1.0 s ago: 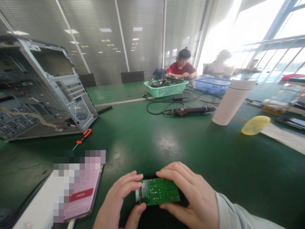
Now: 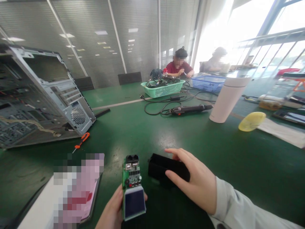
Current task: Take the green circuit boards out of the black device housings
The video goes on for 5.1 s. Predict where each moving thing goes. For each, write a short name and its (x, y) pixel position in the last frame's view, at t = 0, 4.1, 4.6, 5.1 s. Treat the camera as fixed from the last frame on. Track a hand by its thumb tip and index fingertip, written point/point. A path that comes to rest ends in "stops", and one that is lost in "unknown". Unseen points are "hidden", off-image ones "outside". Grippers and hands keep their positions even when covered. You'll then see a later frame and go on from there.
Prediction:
black device housing: (167, 170) (269, 146) (276, 147) (183, 179)
green circuit board with display: (133, 188) (267, 138) (276, 140) (182, 173)
right hand: (171, 168)/(166, 152) (268, 142)/(265, 137) (278, 155)/(276, 139) (193, 179)/(180, 160)

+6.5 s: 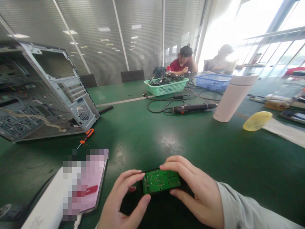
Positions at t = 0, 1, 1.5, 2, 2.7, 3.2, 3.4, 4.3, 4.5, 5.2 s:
black device housing: (162, 183) (161, 179) (170, 168) (178, 163) (250, 141) (282, 150) stops
green circuit board with display: (161, 181) (158, 197) (148, 188) (138, 181) (137, 172) (144, 183) (148, 190) (174, 182) (175, 170) (233, 147)
left hand: (142, 191)/(145, 177) (146, 203)/(145, 183) unknown
right hand: (174, 185)/(160, 172) (166, 206)/(157, 180) (170, 180)/(166, 149) (177, 149)/(168, 168) (249, 145)/(244, 133) (249, 154)/(246, 124) (201, 185)/(189, 153) (160, 167)/(156, 192) (170, 155)/(165, 164) unknown

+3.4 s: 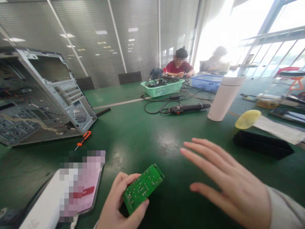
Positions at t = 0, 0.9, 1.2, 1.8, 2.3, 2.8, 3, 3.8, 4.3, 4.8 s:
black device housing: (263, 145) (263, 145) (263, 145) (263, 145) (263, 145) (259, 143) (246, 144) (162, 171) (163, 161) (160, 187)
green circuit board with display: (143, 188) (168, 180) (169, 168) (225, 145) (256, 132) (259, 137) (247, 138) hidden hidden (157, 185)
left hand: (144, 196)/(142, 179) (132, 183)/(141, 174) (129, 182)/(139, 175) (132, 183)/(140, 176) (131, 182)/(140, 176) (131, 182)/(140, 177) (133, 183)/(141, 178) (134, 188)/(141, 173) (133, 191)/(135, 168) (140, 195)/(141, 184)
right hand: (191, 181)/(180, 152) (155, 167)/(151, 191) (164, 154)/(160, 164) unknown

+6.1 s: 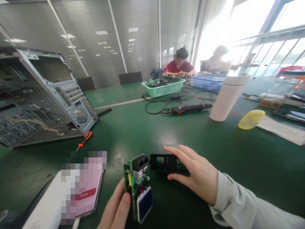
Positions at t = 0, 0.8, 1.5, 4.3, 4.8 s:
black device housing: (168, 164) (173, 167) (254, 140) (273, 147) (254, 148)
green circuit board with display: (138, 188) (130, 177) (128, 168) hidden hidden
left hand: (126, 192)/(131, 181) (123, 172)/(138, 174) (123, 171)/(131, 171) (133, 189)/(138, 176) (132, 188)/(137, 175)
right hand: (169, 173)/(164, 149) (173, 155)/(160, 181) (252, 144)/(255, 133) unknown

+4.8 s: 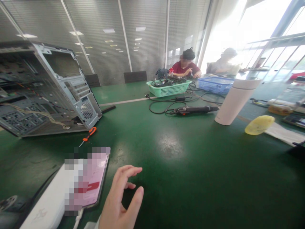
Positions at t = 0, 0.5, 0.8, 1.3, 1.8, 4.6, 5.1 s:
black device housing: (263, 153) (250, 154) (167, 170) (160, 173) (168, 155) hidden hidden
green circuit board with display: hidden (248, 150) (166, 168) hidden hidden (132, 167) (131, 166)
left hand: (135, 184)/(141, 172) (136, 184)/(142, 173) (140, 187)/(141, 167) (130, 176)/(140, 170) (131, 178)/(140, 167) (126, 168)/(140, 166) (126, 168)/(138, 166)

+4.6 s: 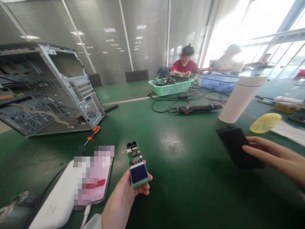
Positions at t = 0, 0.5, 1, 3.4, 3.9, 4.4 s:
green circuit board with display: (137, 165) (136, 164) (141, 165) hidden hidden (234, 142)
left hand: (131, 166)/(145, 164) (131, 166)/(142, 164) (139, 170)/(136, 162) (140, 177)/(140, 164) (140, 178)/(141, 164) (143, 177)/(144, 165)

